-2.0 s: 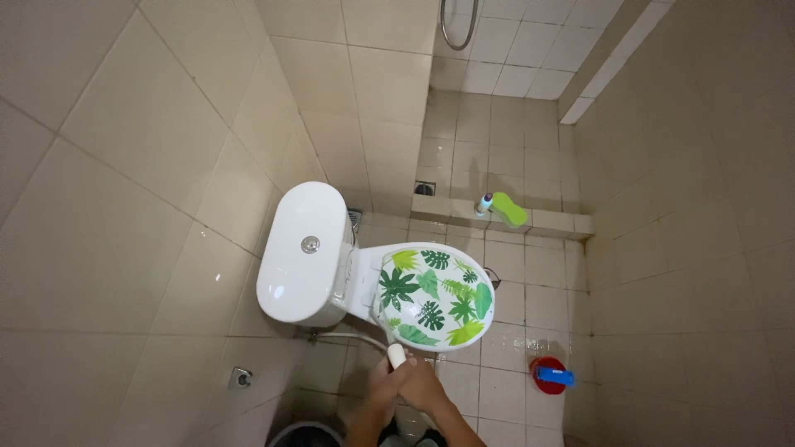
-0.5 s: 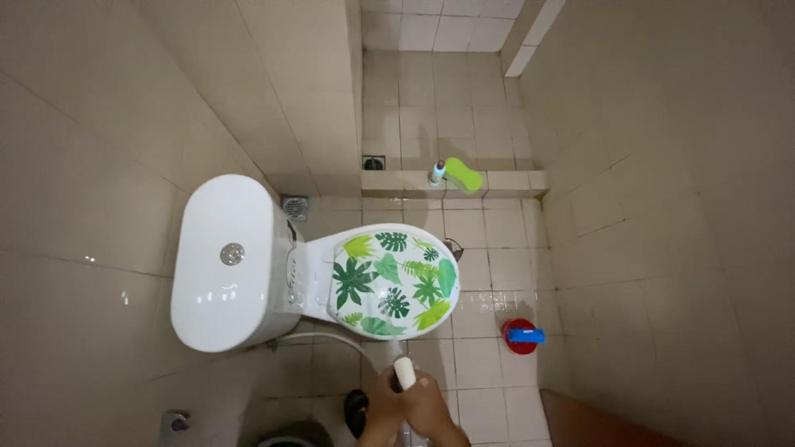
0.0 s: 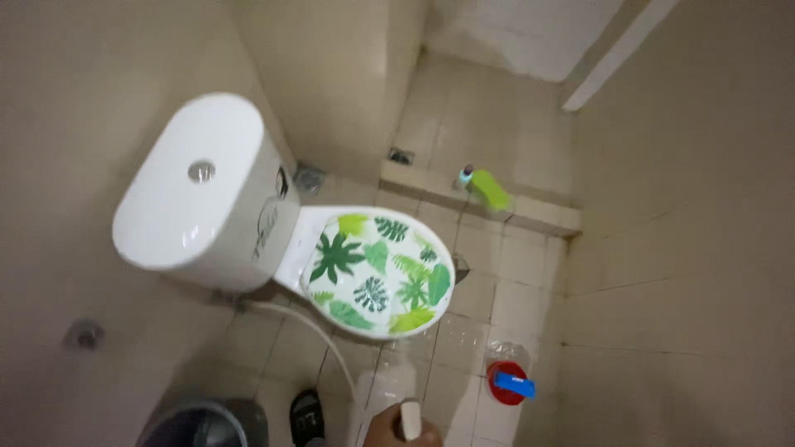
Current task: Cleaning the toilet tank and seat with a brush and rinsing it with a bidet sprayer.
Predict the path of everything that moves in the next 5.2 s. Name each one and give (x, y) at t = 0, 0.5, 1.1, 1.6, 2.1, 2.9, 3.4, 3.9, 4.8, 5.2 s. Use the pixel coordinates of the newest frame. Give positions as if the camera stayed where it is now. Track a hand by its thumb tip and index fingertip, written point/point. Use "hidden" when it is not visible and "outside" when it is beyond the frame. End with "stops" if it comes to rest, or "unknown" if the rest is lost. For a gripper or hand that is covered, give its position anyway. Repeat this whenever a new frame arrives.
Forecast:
white bidet sprayer with hose: (411, 421) (420, 382) (402, 352) (398, 339) (379, 342) (355, 349) (341, 351) (328, 362) (354, 357) (386, 358)
left hand: (427, 430)/(423, 425) (427, 385)/(420, 373) (412, 369)/(408, 357) (407, 354)/(404, 345) (388, 359)/(386, 351) (365, 365)/(362, 356) (352, 371)/(350, 361) (340, 378)/(336, 368) (364, 379)/(359, 369) (390, 374)/(392, 364)

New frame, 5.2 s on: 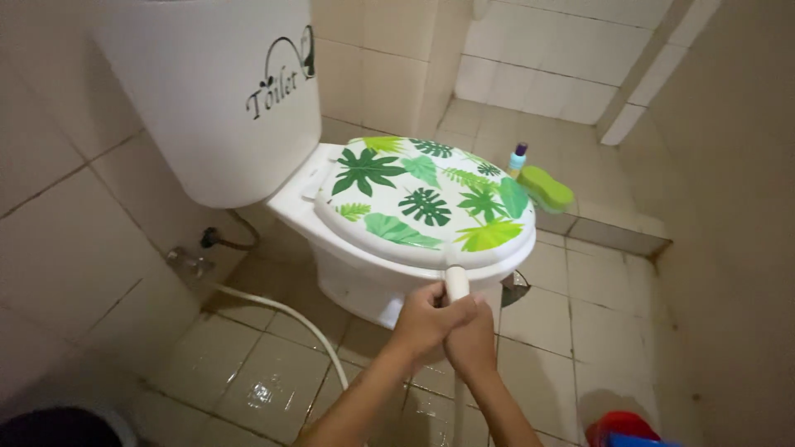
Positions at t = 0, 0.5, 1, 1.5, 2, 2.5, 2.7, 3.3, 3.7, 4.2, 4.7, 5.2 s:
white bidet sprayer with hose: (457, 286) (524, 302) (517, 315) (458, 324) (397, 328) (365, 314) (354, 310) (343, 318) (337, 322) (368, 308) (399, 296) (441, 299)
left hand: (475, 302)/(471, 299) (538, 319)/(535, 316) (538, 336)/(521, 318) (479, 327)/(468, 328) (420, 329)/(409, 324) (385, 306)/(374, 303) (375, 303)/(369, 299) (363, 308)/(357, 304) (357, 309)/(352, 302) (386, 301)/(382, 300) (419, 296)/(416, 295) (459, 313)/(452, 312)
right hand: (444, 303)/(442, 312) (502, 319)/(503, 327) (499, 328)/(502, 334) (446, 345)/(455, 345) (397, 340)/(397, 331) (370, 322)/(374, 326) (359, 322)/(364, 324) (349, 327)/(349, 321) (344, 323)/(343, 321) (364, 325)/(373, 320) (395, 315)/(407, 319) (429, 319)/(438, 323)

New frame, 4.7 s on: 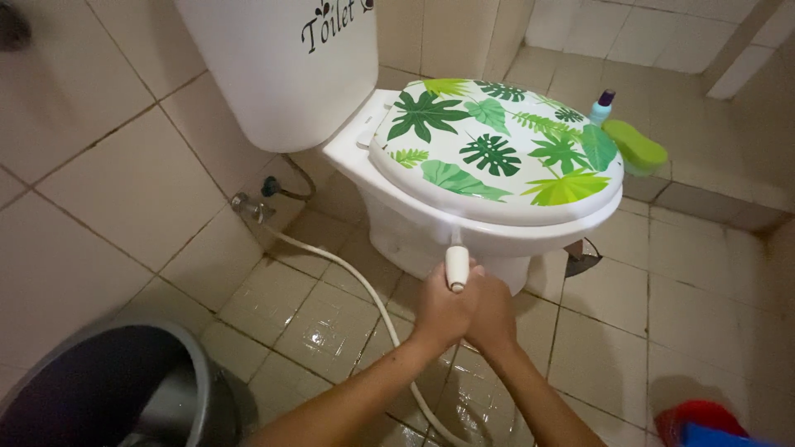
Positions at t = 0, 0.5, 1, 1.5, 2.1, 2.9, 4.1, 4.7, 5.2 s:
white bidet sprayer with hose: (457, 269) (504, 275) (570, 289) (592, 302) (566, 297) (500, 278) (452, 284) (433, 283) (445, 279)
left hand: (480, 271)/(476, 269) (527, 292)/(517, 290) (597, 316)/(579, 309) (581, 362)/(576, 341) (578, 376)/(570, 366) (519, 364)/(517, 353) (498, 343)/(493, 315) (482, 326)/(481, 309) (490, 346)/(492, 326)
right hand: (451, 289)/(463, 294) (490, 296)/(499, 300) (543, 308)/(547, 310) (572, 310)/(569, 316) (549, 284)/(549, 301) (521, 267)/(507, 269) (439, 296)/(451, 293) (419, 296)/(434, 287) (429, 294)/(444, 289)

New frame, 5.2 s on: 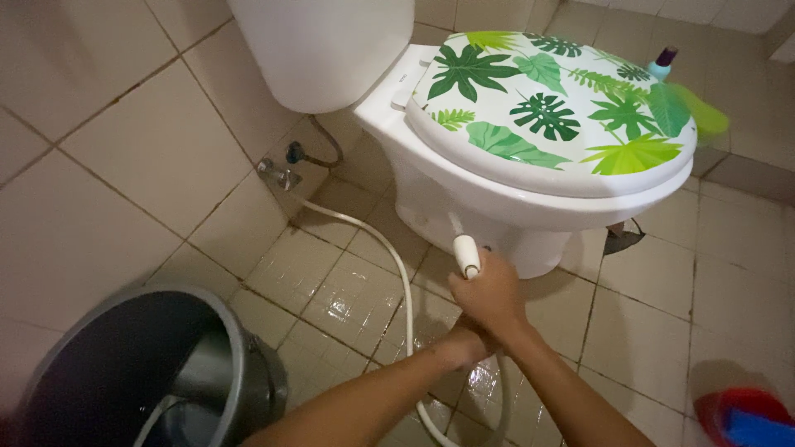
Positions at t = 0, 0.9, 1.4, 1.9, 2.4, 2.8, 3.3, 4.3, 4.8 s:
white bidet sprayer with hose: (468, 258) (535, 274) (557, 277) (559, 281) (584, 278) (708, 280) (737, 260) (633, 216) (626, 219)
left hand: (512, 330)/(515, 309) (556, 379)/(554, 370) (583, 373)/(569, 367) (586, 377)/(577, 380) (607, 381)/(587, 388) (658, 402)/(638, 394) (673, 345)/(653, 348) (591, 308)/(597, 310) (605, 303)/(598, 318)
right hand: (452, 274)/(469, 269) (517, 290)/(527, 298) (536, 293)/(540, 294) (541, 297)/(541, 304) (562, 293)/(562, 302) (665, 286)/(668, 288) (685, 265)/(698, 265) (602, 224)/(603, 231) (602, 221)/(601, 234)

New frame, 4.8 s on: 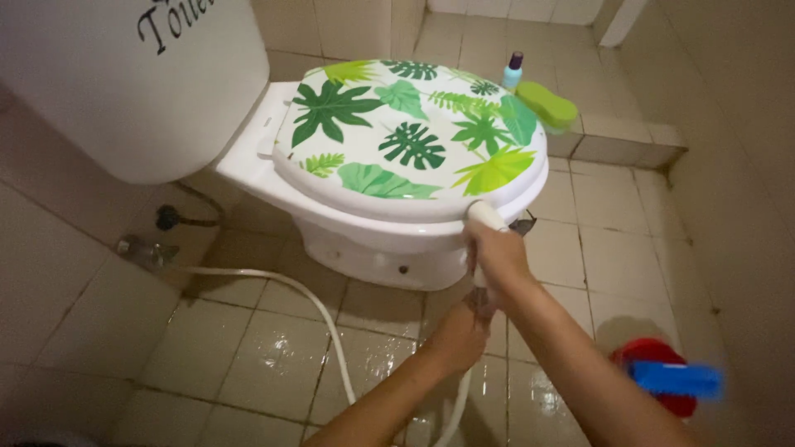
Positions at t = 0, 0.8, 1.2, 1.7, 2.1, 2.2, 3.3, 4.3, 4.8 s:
white bidet sprayer with hose: (487, 222) (586, 226) (599, 220) (627, 211) (626, 221) (621, 224) (597, 242) (645, 229) (625, 221)
left hand: (488, 302)/(487, 315) (591, 297)/(591, 292) (602, 302)/(599, 300) (614, 290)/(613, 282) (628, 294)/(623, 293) (630, 299)/(623, 298) (626, 309)/(620, 312) (630, 293)/(616, 290) (623, 293)/(613, 288)
right hand: (467, 230)/(469, 241) (576, 232)/(581, 237) (594, 227)/(603, 234) (629, 215)/(636, 220) (631, 231)/(633, 234) (629, 235)/(626, 233) (604, 252)/(609, 260) (654, 237)/(650, 239) (629, 235)/(627, 234)

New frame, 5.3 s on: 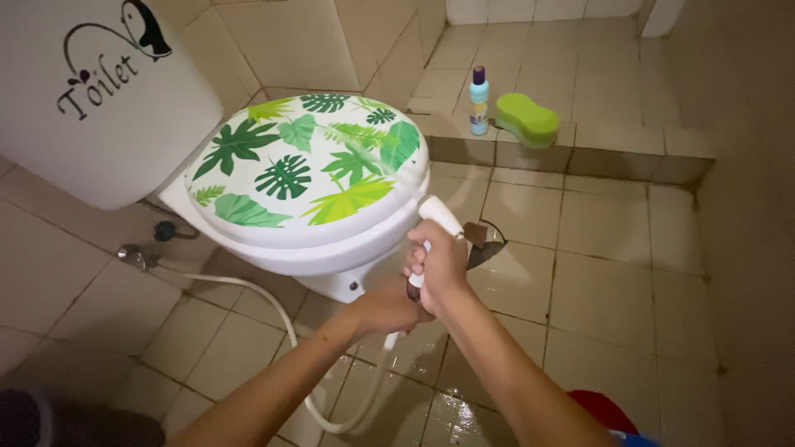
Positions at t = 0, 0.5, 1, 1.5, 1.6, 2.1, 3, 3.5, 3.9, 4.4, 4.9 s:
white bidet sprayer with hose: (439, 220) (423, 215) (315, 224) (319, 211) (311, 210) (294, 213) (204, 195) (267, 197) (319, 220) (346, 244) (365, 263)
left hand: (433, 316)/(424, 321) (421, 307)/(425, 294) (335, 306)/(335, 307) (351, 283)/(361, 278) (345, 278)/(355, 267) (343, 297)/(352, 287) (256, 256)/(257, 269) (303, 288)/(305, 285) (341, 323)/(346, 317) (359, 330)/(358, 338) (383, 343)/(376, 347)
right hand: (415, 233)/(421, 238) (392, 225)/(395, 230) (278, 237)/(282, 238) (264, 228)/(268, 232) (253, 225)/(259, 235) (243, 232)/(252, 236) (164, 210)/(176, 219) (214, 212)/(222, 221) (263, 232)/(268, 243) (310, 252)/(313, 266) (334, 268)/(335, 283)

